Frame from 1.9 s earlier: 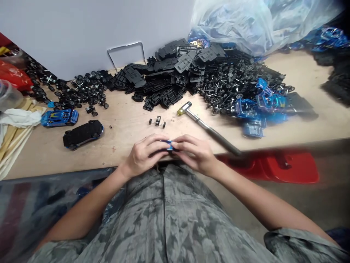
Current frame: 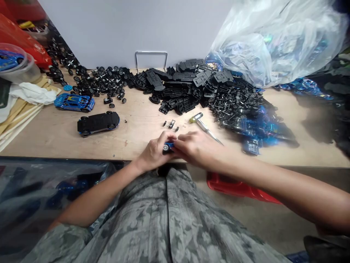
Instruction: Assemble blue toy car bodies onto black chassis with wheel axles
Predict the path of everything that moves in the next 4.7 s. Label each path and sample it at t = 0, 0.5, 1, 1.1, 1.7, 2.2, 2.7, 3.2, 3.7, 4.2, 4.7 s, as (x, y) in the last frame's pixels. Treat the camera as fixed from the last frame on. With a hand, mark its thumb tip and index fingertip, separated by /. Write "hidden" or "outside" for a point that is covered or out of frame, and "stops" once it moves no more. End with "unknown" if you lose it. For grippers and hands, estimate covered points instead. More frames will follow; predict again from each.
blue toy car: (170, 147) (171, 146) (170, 147) (172, 146) (181, 146) (180, 146) (182, 146) (183, 144) (184, 144) (181, 139) (182, 141)
left hand: (178, 153)/(176, 139) (180, 154)/(177, 138) (177, 151)/(179, 140) (178, 151)/(180, 141) (185, 147)/(180, 145) (184, 151)/(185, 144) (181, 151)/(184, 147) (181, 150)/(183, 149) (180, 149)/(182, 149) (177, 141)/(168, 129) (178, 136)/(168, 122)
right hand: (174, 151)/(180, 152) (175, 150)/(183, 151) (174, 148)/(178, 149) (178, 150)/(178, 146) (191, 154)/(186, 148) (190, 151)/(187, 146) (190, 152)/(186, 146) (189, 151)/(185, 148) (186, 149)/(184, 141) (187, 145)/(189, 141) (187, 154)/(193, 145)

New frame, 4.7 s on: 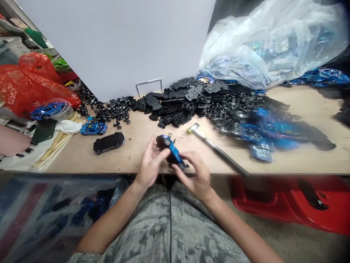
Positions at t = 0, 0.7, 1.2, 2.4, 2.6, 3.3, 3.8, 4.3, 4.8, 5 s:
blue toy car: (172, 152) (167, 158) (168, 158) stops
left hand: (167, 149)/(161, 136) (167, 162)/(171, 153) (164, 157)/(163, 153) (164, 157)/(163, 154) (164, 157)/(162, 153) (165, 157)/(162, 152) (163, 157)/(165, 149) (164, 152)/(160, 148) (164, 151)/(162, 148) (165, 153)/(164, 151)
right hand: (177, 164)/(179, 155) (174, 166)/(171, 150) (173, 152)/(171, 156) (173, 151)/(171, 156) (172, 152)/(170, 157) (170, 151)/(173, 155) (171, 152)/(172, 155) (171, 152)/(173, 156) (169, 161)/(168, 151) (172, 160)/(170, 152)

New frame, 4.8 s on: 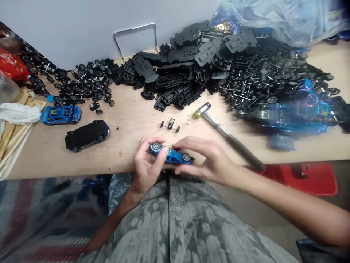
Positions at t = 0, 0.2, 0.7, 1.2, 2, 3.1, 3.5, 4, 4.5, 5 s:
blue toy car: (172, 155) (172, 154) (172, 153) (170, 151) (167, 151) (175, 156) (179, 146) (190, 163) (189, 161) (189, 157)
left hand: (165, 148)/(163, 143) (166, 150)/(165, 147) (166, 150)/(164, 148) (167, 151)/(163, 148) (164, 152)/(158, 145) (175, 160)/(175, 153) (176, 154)/(165, 133) (184, 167)/(190, 153) (186, 167)/(190, 149) (189, 161)/(197, 147)
right hand: (175, 165)/(172, 150) (178, 162)/(175, 152) (175, 161)/(171, 149) (172, 161)/(165, 147) (170, 161)/(161, 144) (186, 160)/(180, 150) (187, 150)/(186, 143) (201, 176)/(201, 151) (200, 175)/(196, 163) (199, 169)/(192, 155)

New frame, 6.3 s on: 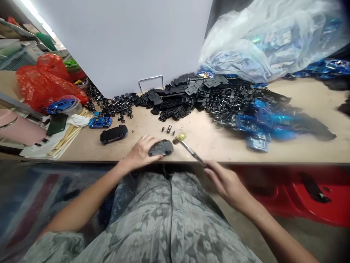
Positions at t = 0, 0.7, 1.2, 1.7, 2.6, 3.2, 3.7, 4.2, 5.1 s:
blue toy car: (160, 148) (161, 150) (160, 149) (161, 151) (167, 151) (173, 156) (174, 157) (126, 140) (102, 123)
small hammer with yellow tip: (196, 156) (186, 158) (190, 163) (191, 155) (205, 139) (205, 144) stops
left hand: (161, 155)/(162, 141) (161, 157)/(165, 142) (161, 156)/(164, 142) (162, 157)/(164, 143) (167, 154)/(169, 145) (174, 164)/(179, 155) (177, 164)/(181, 153) (121, 134)/(121, 134) (151, 130)/(153, 124)
right hand: (207, 167)/(201, 160) (197, 170)/(190, 155) (201, 177)/(194, 160) (199, 168)/(195, 152) (211, 148)/(209, 138) (186, 156)/(185, 151) (188, 155)/(185, 152) (186, 150)/(183, 147) (161, 117)/(161, 122)

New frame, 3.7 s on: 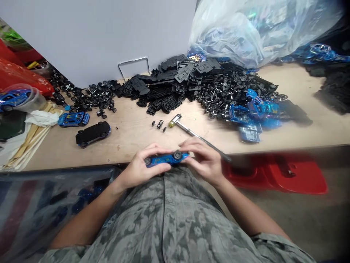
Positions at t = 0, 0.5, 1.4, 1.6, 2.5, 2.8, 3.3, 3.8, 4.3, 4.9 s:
blue toy car: (166, 159) (108, 142) (73, 122) stops
black chassis plate: hidden hidden hidden hidden (134, 133) (132, 134) (143, 136) (153, 144) stops
wheel axle with gearbox: (160, 125) (160, 125) (160, 125) (160, 125) (162, 122) (167, 143) (168, 135) (150, 141) stops
left hand: (169, 167)/(173, 153) (99, 136)/(101, 134) (137, 127)/(139, 120) (131, 127)/(132, 125) (124, 131)/(128, 133) (124, 133)/(127, 134) (134, 139)/(136, 140) (151, 144)/(153, 142) stops
right hand: (181, 156)/(178, 152) (179, 149)/(176, 146) (149, 110)/(149, 115) (149, 106)/(149, 109) (164, 124)/(158, 122) (176, 149)/(164, 145) (170, 140)/(165, 135) (157, 144)/(149, 141) stops

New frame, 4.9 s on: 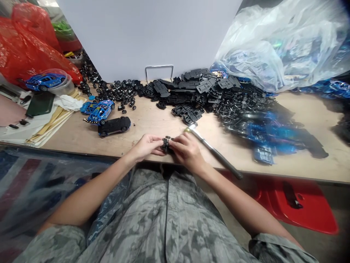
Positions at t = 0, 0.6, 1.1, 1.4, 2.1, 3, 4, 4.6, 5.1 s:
black chassis plate: (168, 145) (173, 148) (175, 152) (161, 137) (169, 139) (174, 141) (168, 141) (172, 139) (177, 141)
wheel axle with gearbox: (166, 143) (166, 144) (168, 144) (153, 134) hidden hidden hidden hidden hidden
thin axle with black wheels: hidden hidden hidden hidden (240, 119) hidden (174, 139) (179, 140) (185, 140)
left hand: (168, 144)/(168, 144) (172, 147)/(166, 143) (169, 145)/(164, 142) (157, 134)/(152, 127) (171, 144)/(172, 132) (182, 143)/(183, 139) (167, 147)/(173, 136) (171, 146)/(179, 131) (181, 146)/(185, 130)
right hand: (172, 147)/(166, 144) (168, 147)/(171, 142) (167, 147)/(171, 145) (223, 123)/(217, 126) (246, 113)/(240, 114) (221, 147)/(212, 142) (175, 147)/(171, 132) (269, 140)/(274, 129) (273, 154)/(268, 153)

